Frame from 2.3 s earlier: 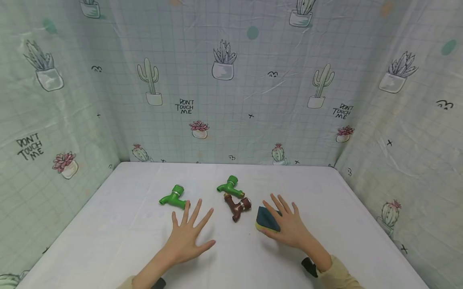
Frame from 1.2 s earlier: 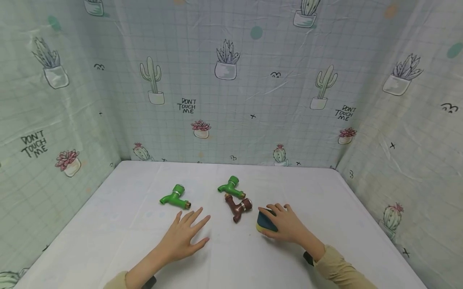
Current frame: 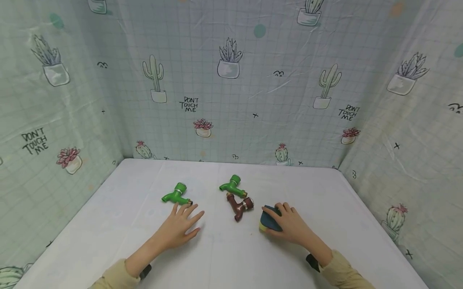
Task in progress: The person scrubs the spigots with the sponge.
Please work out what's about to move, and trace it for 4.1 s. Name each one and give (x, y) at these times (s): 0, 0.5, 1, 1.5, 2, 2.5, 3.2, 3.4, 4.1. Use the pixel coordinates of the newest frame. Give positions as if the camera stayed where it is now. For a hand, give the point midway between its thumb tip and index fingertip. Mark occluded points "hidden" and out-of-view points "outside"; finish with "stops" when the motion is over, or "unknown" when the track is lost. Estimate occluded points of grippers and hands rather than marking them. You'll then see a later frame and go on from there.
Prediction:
blue and yellow sponge: (271, 219) (272, 220) (271, 222) (271, 223) (272, 224) (270, 222) (253, 217) (254, 216) (243, 222)
green plastic spigot: (176, 197) (176, 197) (176, 197) (176, 197) (182, 196) (199, 192) (229, 217) (233, 221) (231, 238)
left hand: (200, 221) (190, 209) (185, 200) (185, 201) (181, 203) (198, 198) (223, 210) (226, 212) (228, 212)
right hand: (263, 220) (263, 221) (262, 223) (262, 224) (263, 225) (260, 223) (244, 216) (245, 215) (234, 224)

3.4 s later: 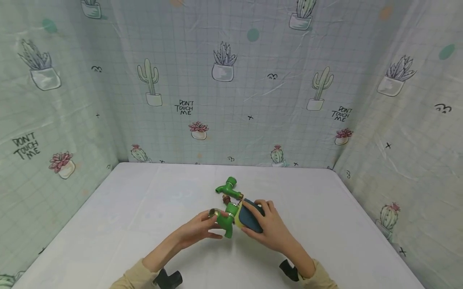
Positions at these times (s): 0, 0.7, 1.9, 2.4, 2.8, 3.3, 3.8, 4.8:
blue and yellow sponge: (250, 217) (239, 222) (239, 228) (256, 213) (243, 226) (242, 226) (246, 215) (254, 208)
green plastic spigot: (226, 221) (225, 239) (225, 229) (231, 225) (227, 225) (227, 224) (229, 224) (229, 219)
right hand: (241, 216) (229, 225) (230, 234) (244, 218) (234, 233) (235, 228) (237, 215) (243, 215)

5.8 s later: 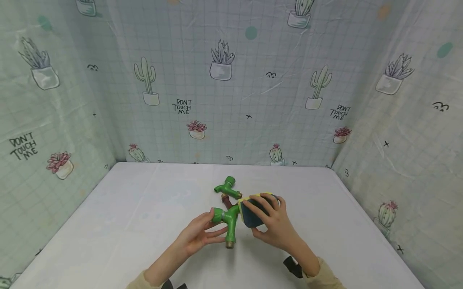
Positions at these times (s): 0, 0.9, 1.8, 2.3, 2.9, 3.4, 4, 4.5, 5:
blue and yellow sponge: (257, 210) (252, 221) (270, 208) (271, 207) (256, 214) (263, 205) (261, 203) (257, 207) (248, 216)
green plastic spigot: (229, 218) (222, 210) (223, 217) (221, 217) (230, 219) (235, 231) (240, 234) (238, 230) (232, 222)
left hand: (216, 212) (214, 215) (221, 224) (220, 222) (230, 230) (232, 238) (233, 238) (231, 233) (228, 227)
right hand: (246, 215) (242, 224) (257, 211) (261, 212) (249, 218) (254, 209) (254, 203) (251, 207) (241, 215)

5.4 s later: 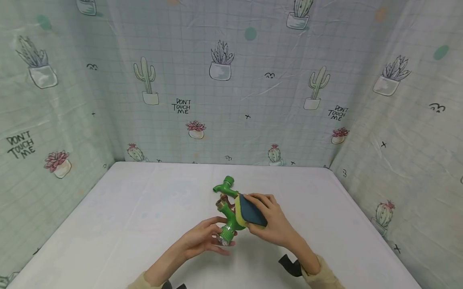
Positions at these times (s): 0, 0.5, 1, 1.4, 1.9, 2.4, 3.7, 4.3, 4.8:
blue and yellow sponge: (250, 211) (255, 219) (251, 216) (244, 219) (243, 221) (249, 221) (263, 208) (251, 220) (254, 213)
green plastic spigot: (231, 222) (232, 226) (230, 222) (229, 226) (227, 224) (227, 221) (227, 217) (229, 226) (228, 233)
left hand: (225, 226) (226, 226) (226, 226) (229, 228) (227, 227) (224, 224) (218, 217) (219, 223) (220, 235)
right hand: (243, 211) (248, 219) (245, 221) (240, 226) (239, 229) (242, 225) (253, 213) (243, 230) (247, 217)

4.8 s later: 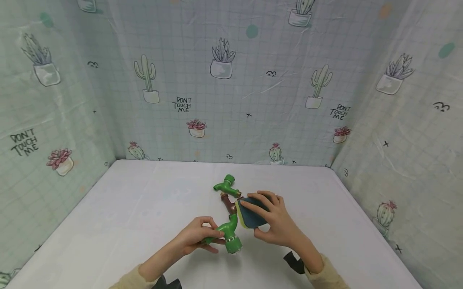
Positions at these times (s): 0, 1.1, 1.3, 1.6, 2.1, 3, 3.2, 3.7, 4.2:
blue and yellow sponge: (253, 212) (244, 226) (247, 223) (252, 209) (242, 225) (243, 215) (240, 226) (247, 214) (250, 213)
green plastic spigot: (228, 232) (221, 218) (221, 220) (223, 223) (220, 221) (218, 221) (213, 213) (219, 216) (220, 215)
left hand: (220, 234) (218, 217) (221, 221) (221, 225) (220, 222) (215, 221) (210, 213) (216, 216) (210, 213)
right hand: (246, 216) (237, 230) (238, 227) (243, 211) (234, 230) (234, 222) (232, 231) (240, 224) (241, 222)

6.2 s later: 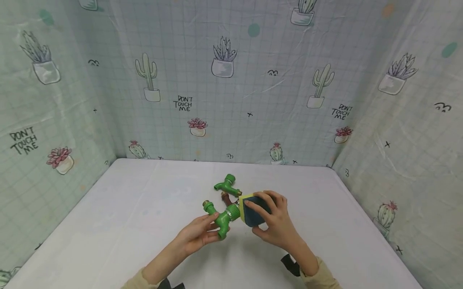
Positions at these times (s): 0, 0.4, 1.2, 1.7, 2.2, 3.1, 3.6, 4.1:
blue and yellow sponge: (255, 210) (262, 205) (248, 218) (241, 223) (253, 208) (244, 213) (240, 217) (242, 220)
green plastic spigot: (223, 219) (222, 218) (225, 222) (223, 230) (224, 221) (224, 225) (223, 229) (220, 224)
left hand: (219, 215) (216, 214) (221, 218) (233, 229) (228, 225) (226, 225) (225, 225) (218, 221)
right hand: (246, 217) (252, 213) (246, 220) (236, 226) (246, 212) (238, 214) (234, 220) (236, 221)

